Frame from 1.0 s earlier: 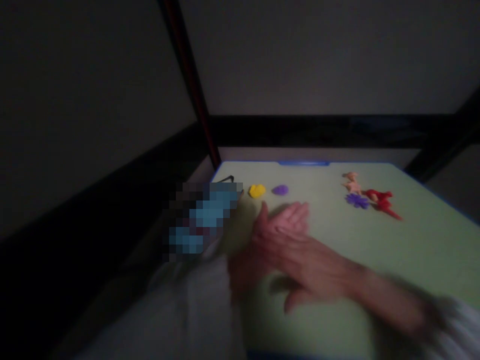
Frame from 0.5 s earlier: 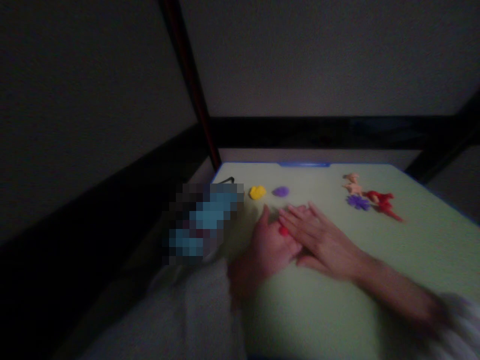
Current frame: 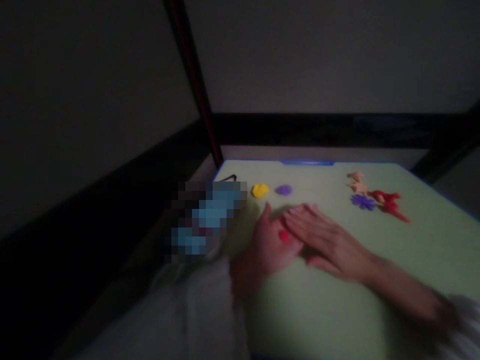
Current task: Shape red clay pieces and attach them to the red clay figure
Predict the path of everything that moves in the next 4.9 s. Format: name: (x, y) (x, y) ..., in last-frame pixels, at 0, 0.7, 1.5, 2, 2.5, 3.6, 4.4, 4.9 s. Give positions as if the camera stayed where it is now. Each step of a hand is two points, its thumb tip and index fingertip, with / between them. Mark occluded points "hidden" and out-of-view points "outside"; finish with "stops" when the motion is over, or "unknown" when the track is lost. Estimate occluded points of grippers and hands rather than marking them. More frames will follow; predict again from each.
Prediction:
red clay strip: (284, 236) (280, 236) (284, 237) (276, 241) hidden (278, 234) (271, 234) (281, 219)
left hand: (276, 203)/(308, 202) (277, 205)/(310, 206) (274, 203)/(307, 202) (270, 203)/(304, 203) (270, 201)/(307, 202) (269, 197)/(305, 196) (263, 195)/(297, 192) (272, 199)/(302, 195)
right hand: (304, 271)/(286, 225) (297, 281)/(275, 238) (304, 275)/(286, 229) (298, 290)/(276, 245) (294, 288)/(272, 252) (293, 288)/(272, 246) (293, 308)/(271, 245) (285, 261)/(279, 215)

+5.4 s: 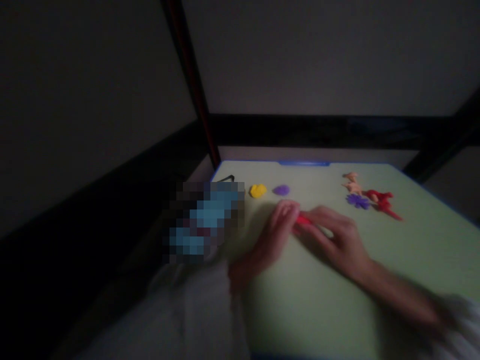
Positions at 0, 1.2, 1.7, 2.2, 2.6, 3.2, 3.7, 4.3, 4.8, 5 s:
red clay strip: (302, 220) (309, 222) (308, 226) (310, 230) (314, 218) (315, 234) (315, 245) (320, 228) (324, 216) (322, 217)
left hand: (297, 208)/(304, 207) (305, 223)/(298, 232) (299, 218)/(297, 237) (304, 220)/(299, 240) (309, 223)/(308, 230) (289, 212)/(294, 220) stops
right hand: (305, 227)/(292, 221) (307, 230)/(304, 224) (306, 235)/(303, 233) (305, 236)/(305, 241) (312, 220)/(311, 220) (316, 224)/(312, 204) (314, 278)/(306, 224) (301, 239)/(304, 207) (320, 192)/(312, 178) (308, 194)/(305, 181)

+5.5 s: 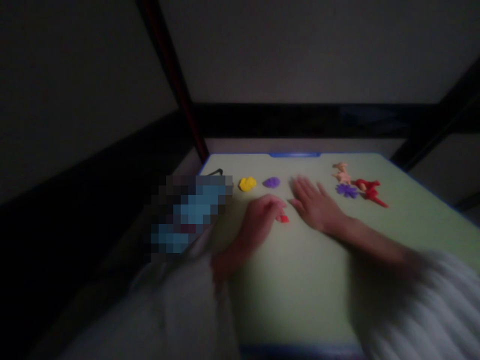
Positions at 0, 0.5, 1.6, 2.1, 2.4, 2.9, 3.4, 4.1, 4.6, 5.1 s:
red clay strip: hidden hidden (301, 209) (311, 217) (310, 220) (313, 225) (311, 228) (314, 229) (316, 231) (310, 222)
left hand: (280, 206)/(284, 211) (280, 206)/(285, 212) (295, 215)/(295, 207) (298, 214)/(296, 216) (299, 219)/(293, 226) (302, 220)/(295, 228) (307, 223)/(296, 230) (307, 224)/(297, 235) (307, 222)/(300, 235) (298, 214)/(295, 234)
right hand: (293, 202)/(294, 183) (289, 204)/(288, 185) (309, 211)/(302, 213) (306, 225)/(298, 218) (307, 228)/(299, 221) (304, 231)/(295, 225) (304, 234)/(294, 227) (305, 237)/(295, 230) (302, 236)/(301, 226) (306, 230)/(301, 225)

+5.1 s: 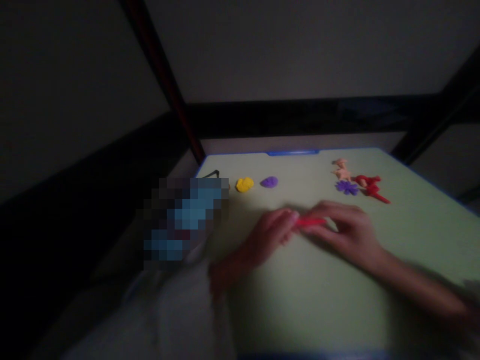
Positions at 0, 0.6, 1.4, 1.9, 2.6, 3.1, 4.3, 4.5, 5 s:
red clay strip: (310, 222) (311, 221) (310, 216) (293, 210) (291, 212) (294, 210) (305, 218) stops
left hand: (296, 214)/(295, 235) (299, 217)/(293, 233) (302, 220)/(304, 230) (298, 214)/(299, 221) (296, 214)/(297, 221) (297, 213)/(299, 213) (296, 215)/(297, 229) (294, 213)/(293, 234) (299, 220)/(296, 223)
right hand: (306, 231)/(301, 226) (305, 229)/(300, 225) (310, 223)/(306, 218) (305, 230)/(294, 207) (302, 235)/(290, 211) (308, 228)/(294, 206) (306, 225)/(299, 217) (306, 228)/(301, 226) (306, 226)/(302, 222)

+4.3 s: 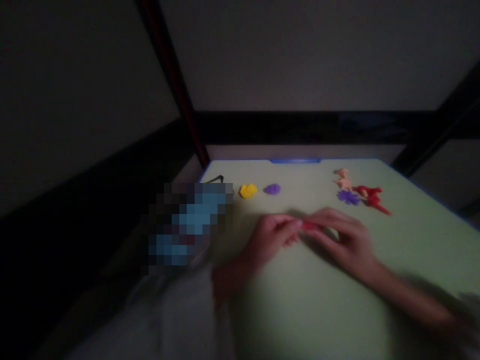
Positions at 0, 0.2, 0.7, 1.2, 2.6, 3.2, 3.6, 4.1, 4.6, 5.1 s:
left hand: (299, 222)/(299, 236) (297, 221)/(295, 242) (302, 228)/(298, 231) (304, 229)/(302, 228) (300, 228)/(299, 228) (295, 221)/(293, 236) (293, 218)/(293, 222) (295, 223)/(295, 233) stops
right hand: (309, 233)/(303, 225) (309, 236)/(304, 233) (308, 234)/(305, 230) (310, 233)/(303, 233) (309, 229)/(303, 232) (306, 228)/(303, 237) (308, 227)/(304, 222) (307, 230)/(305, 234) (308, 233)/(301, 228) (307, 233)/(300, 230)

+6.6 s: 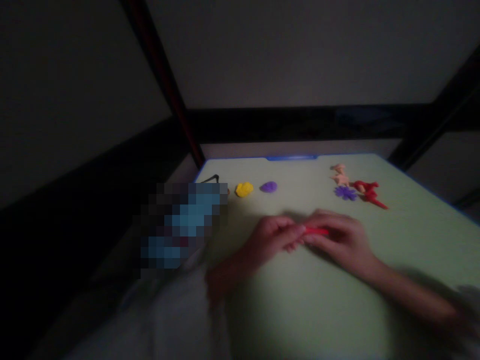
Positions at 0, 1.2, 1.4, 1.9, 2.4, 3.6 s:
red clay strip: (315, 231) (310, 232) (308, 234) (309, 221) (305, 220) (303, 217)
left hand: (304, 229)/(300, 244) (305, 231)/(302, 221) (313, 243)/(313, 234) (298, 224)/(299, 220) (297, 223)/(296, 219) (298, 223)/(298, 224)
right hand: (303, 238)/(299, 235) (307, 238)/(306, 233) (305, 243)/(310, 236) (303, 228)/(305, 222) (306, 226)/(303, 224) (307, 230)/(299, 217)

